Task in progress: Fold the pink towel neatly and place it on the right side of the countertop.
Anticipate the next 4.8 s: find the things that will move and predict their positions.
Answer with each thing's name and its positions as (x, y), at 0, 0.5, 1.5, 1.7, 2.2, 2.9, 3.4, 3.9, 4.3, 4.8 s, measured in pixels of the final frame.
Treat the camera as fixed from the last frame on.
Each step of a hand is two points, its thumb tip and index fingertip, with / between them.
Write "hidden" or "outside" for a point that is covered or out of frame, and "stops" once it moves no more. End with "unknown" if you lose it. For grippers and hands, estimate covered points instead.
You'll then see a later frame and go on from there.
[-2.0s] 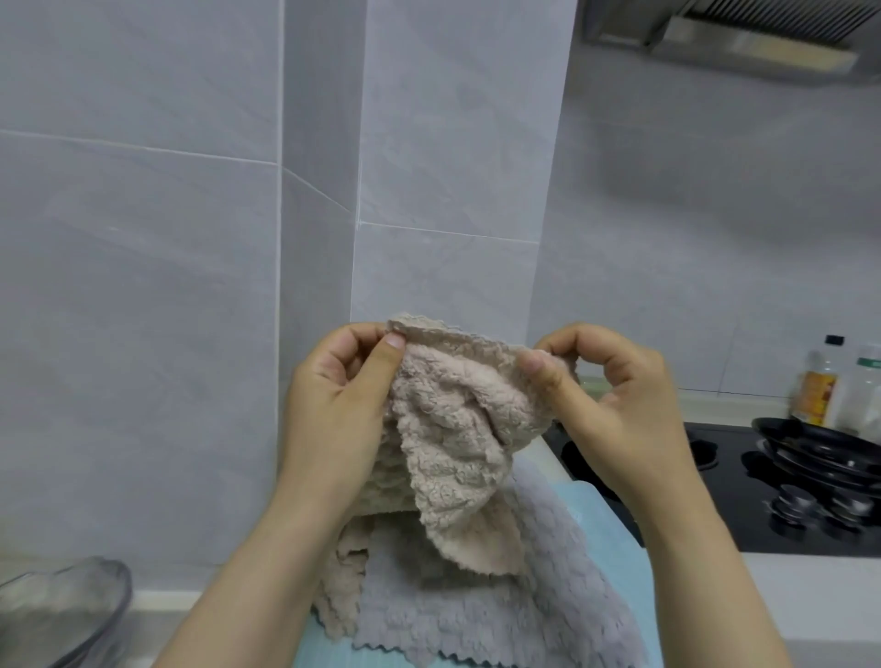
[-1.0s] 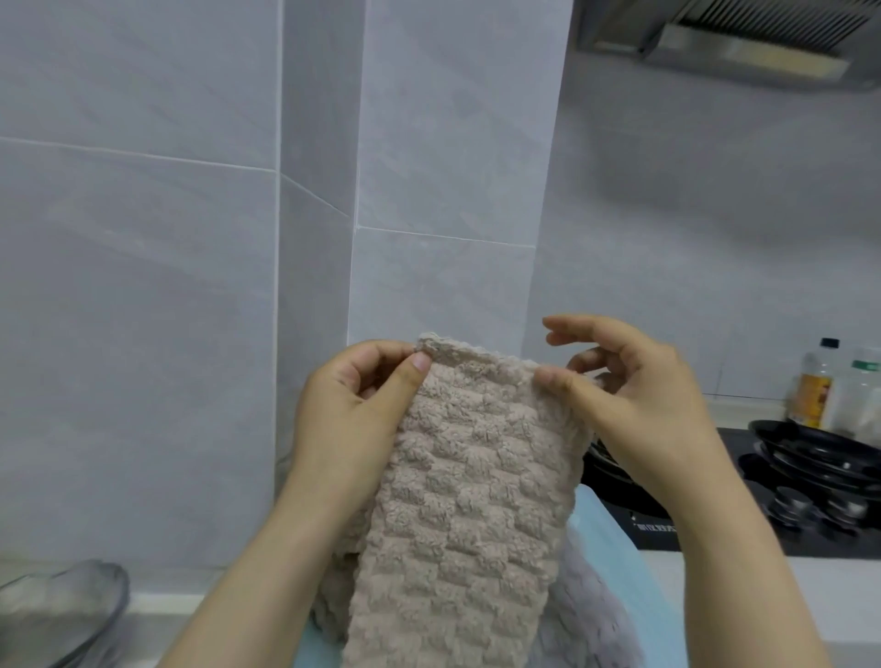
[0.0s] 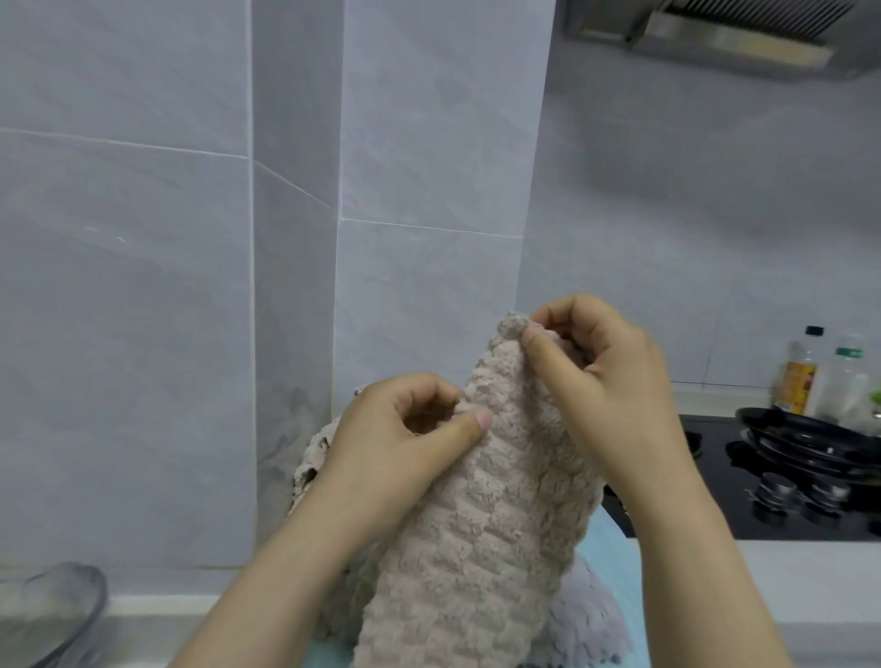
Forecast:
pink textured towel: (482, 512) (527, 477) (496, 482) (504, 483) (503, 486) (494, 483) (496, 497) stops
left hand: (498, 416)/(474, 424) (465, 474)/(416, 492) (389, 434)/(380, 418) (409, 441)/(368, 434) (376, 544)/(370, 520) (355, 570)/(373, 504) (393, 464)/(376, 490) (395, 436)/(405, 436) (399, 455)/(388, 433) (383, 447)/(371, 446)
right hand: (529, 326)/(528, 339) (628, 300)/(620, 310) (624, 378)/(617, 383) (626, 391)/(621, 394) (628, 391)/(622, 393) (634, 396)/(630, 399) (604, 388)/(599, 391) (594, 373)/(589, 381) (599, 372)/(595, 380) (602, 378)/(595, 385)

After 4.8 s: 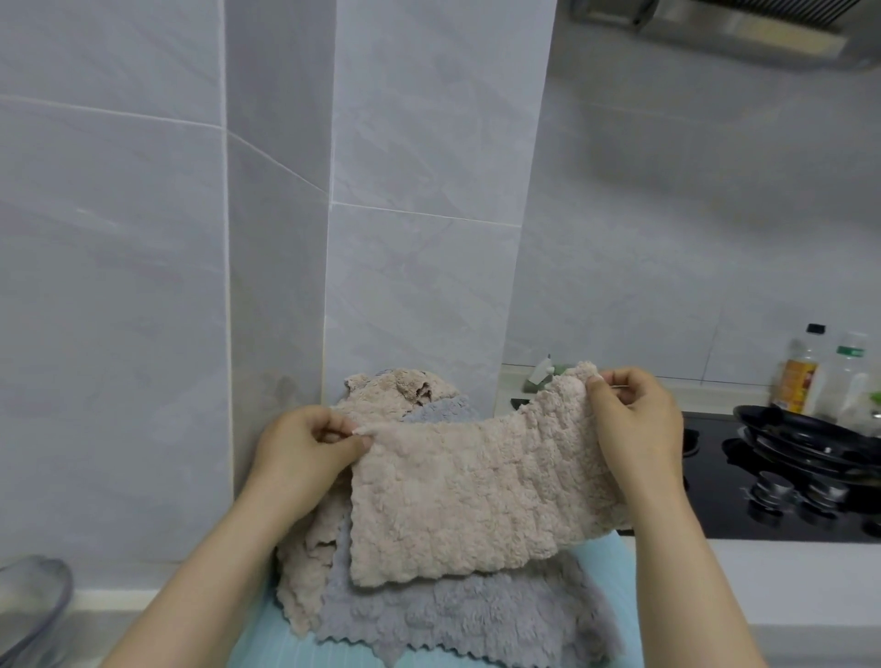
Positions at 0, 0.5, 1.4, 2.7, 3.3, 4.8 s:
pink textured towel: (485, 489) (485, 492) (450, 468) (405, 481) (407, 436) outside
left hand: (370, 440)/(358, 439) (382, 439)/(369, 445) (370, 369)/(357, 368) (398, 389)/(381, 376) (328, 361)/(350, 364) outside
right hand: (598, 373)/(591, 380) (601, 380)/(594, 386) (531, 351)/(540, 376) (437, 398)/(427, 390) (434, 369)/(443, 380) outside

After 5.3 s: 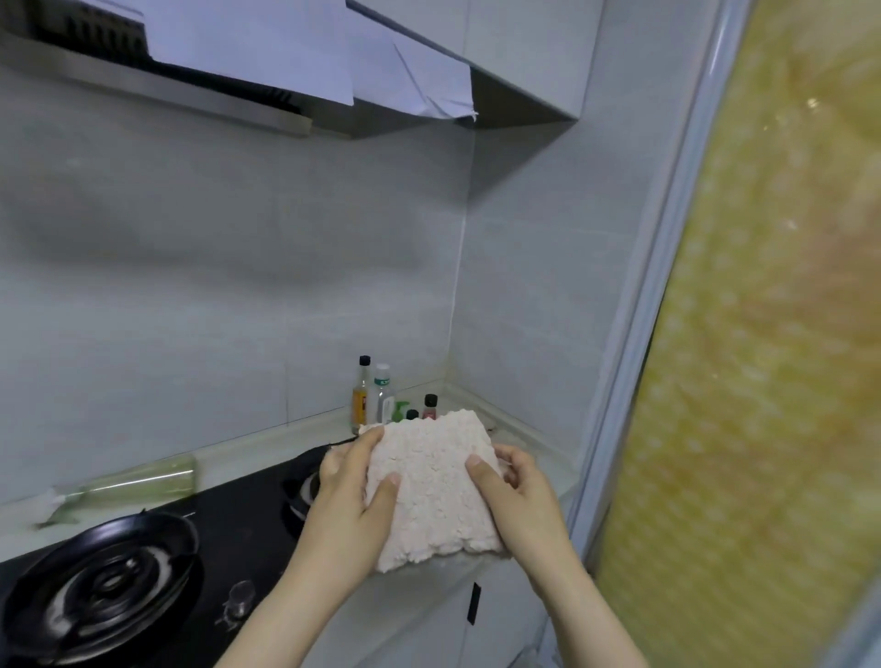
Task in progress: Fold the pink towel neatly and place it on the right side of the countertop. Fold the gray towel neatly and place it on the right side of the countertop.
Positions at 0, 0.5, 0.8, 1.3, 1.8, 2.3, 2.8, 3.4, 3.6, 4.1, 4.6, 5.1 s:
pink textured towel: (432, 489) (524, 421) (540, 403) (509, 400) (483, 402) (474, 402) (469, 398) (469, 398) hidden hidden hidden hidden
left hand: (391, 465)/(382, 416) (505, 412)/(499, 389) (525, 400)/(515, 383) (496, 395)/(486, 384) (478, 401)/(466, 397) (468, 404)/(457, 399) (468, 385)/(462, 379) (441, 358)/(431, 344) (413, 410)/(403, 389) outside/(145, 638) unknown
right hand: (470, 453)/(481, 442) (544, 409)/(551, 395) (554, 394)/(558, 383) (520, 392)/(520, 385) (491, 397)/(488, 391) (484, 396)/(481, 388) (478, 384)/(473, 375) (440, 348)/(439, 332) (412, 393)/(407, 374) (181, 579)/(153, 548) outside unknown

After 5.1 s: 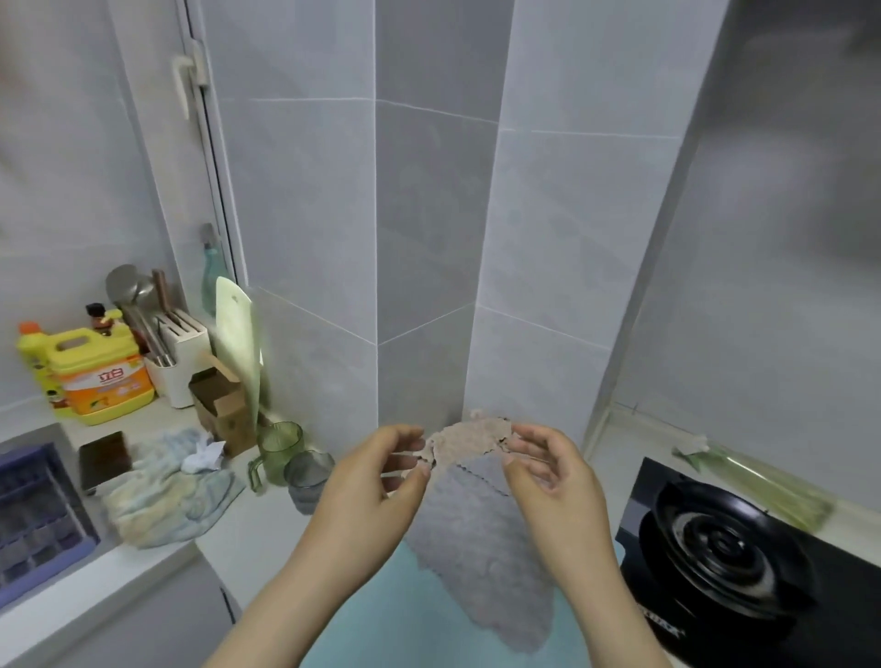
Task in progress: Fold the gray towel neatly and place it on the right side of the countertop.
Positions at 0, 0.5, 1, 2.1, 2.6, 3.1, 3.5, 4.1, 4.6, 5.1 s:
gray textured towel: (479, 540) (479, 540) (479, 540) (479, 537) (467, 529) (469, 520) (476, 518) (478, 513) (470, 508) (466, 502)
left hand: (423, 464)/(433, 438) (429, 410)/(438, 390) (458, 428)/(467, 413) (476, 465)/(475, 476) (466, 454)/(463, 464) (462, 437)/(459, 447) (461, 456)/(464, 441) (447, 419)/(436, 436) (450, 423)/(444, 439) (458, 443)/(457, 448)
right hand: (510, 459)/(511, 428) (501, 413)/(504, 392) (510, 449)/(515, 430) (512, 468)/(516, 455) (481, 498)/(497, 460) (504, 484)/(503, 458) (525, 472)/(520, 470) (548, 497)/(532, 506) (516, 471)/(509, 471) (469, 465)/(468, 469)

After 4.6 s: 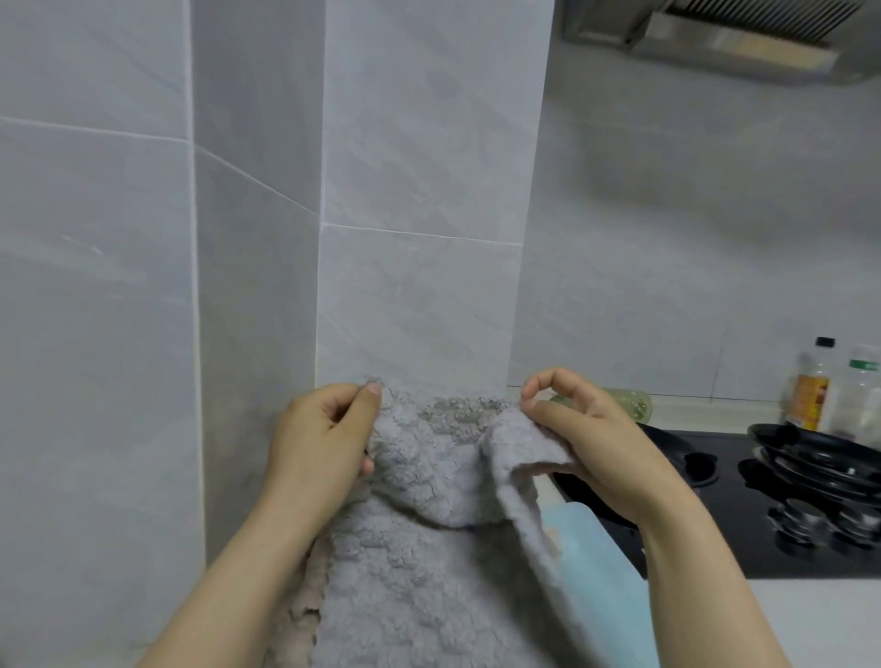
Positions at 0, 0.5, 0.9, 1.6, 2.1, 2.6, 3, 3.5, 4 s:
gray textured towel: (443, 540) (437, 522) (434, 511) (438, 513) (436, 501) (438, 489) (443, 497) (451, 499) (476, 498)
left hand: (373, 378)/(358, 427) (401, 408)/(403, 417) (404, 416)/(412, 433) (438, 412)/(444, 416) (374, 377)/(393, 378) (381, 362)/(389, 362) (411, 378)/(413, 377) (425, 379)/(426, 382) (475, 414)/(455, 408)
right hand: (522, 404)/(518, 403) (457, 421)/(458, 429) (437, 412)/(448, 427) (434, 402)/(441, 427) (465, 397)/(510, 428) (488, 365)/(488, 346) (465, 382)/(477, 326) (476, 398)/(476, 371) (490, 366)/(493, 376)

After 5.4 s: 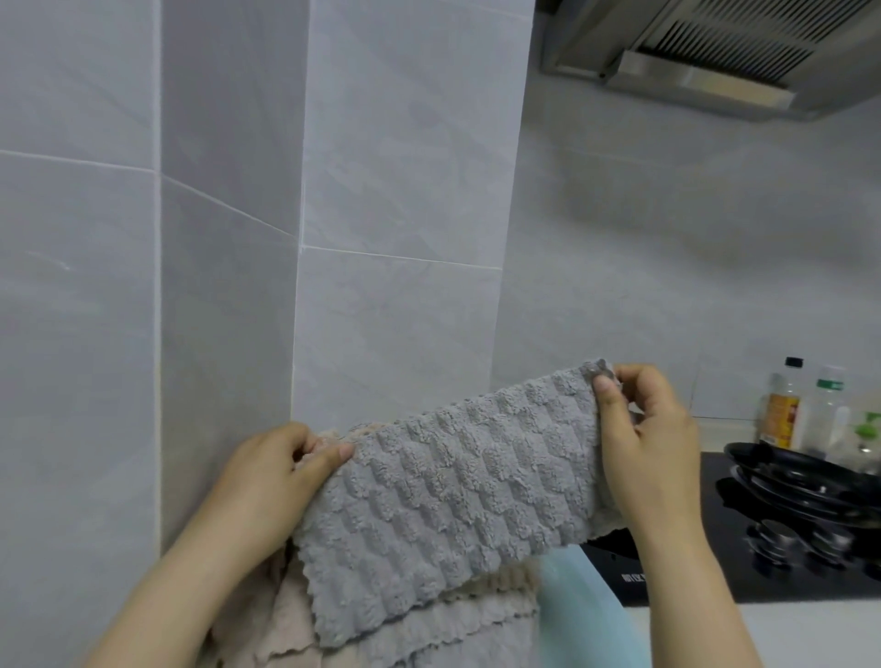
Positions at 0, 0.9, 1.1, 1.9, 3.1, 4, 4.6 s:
gray textured towel: (461, 496) (447, 509) (421, 521) (396, 534) (397, 473) (567, 347) outside
left hand: (350, 437)/(312, 468) (373, 419)/(370, 437) (386, 430)/(389, 445) (393, 424)/(396, 439) (309, 395)/(321, 412) (485, 299)/(501, 295) outside
right hand: (601, 374)/(597, 387) (525, 391)/(535, 415) (456, 422)/(469, 434) (422, 444)/(407, 444) (435, 389)/(447, 452) (614, 305)/(601, 317) outside

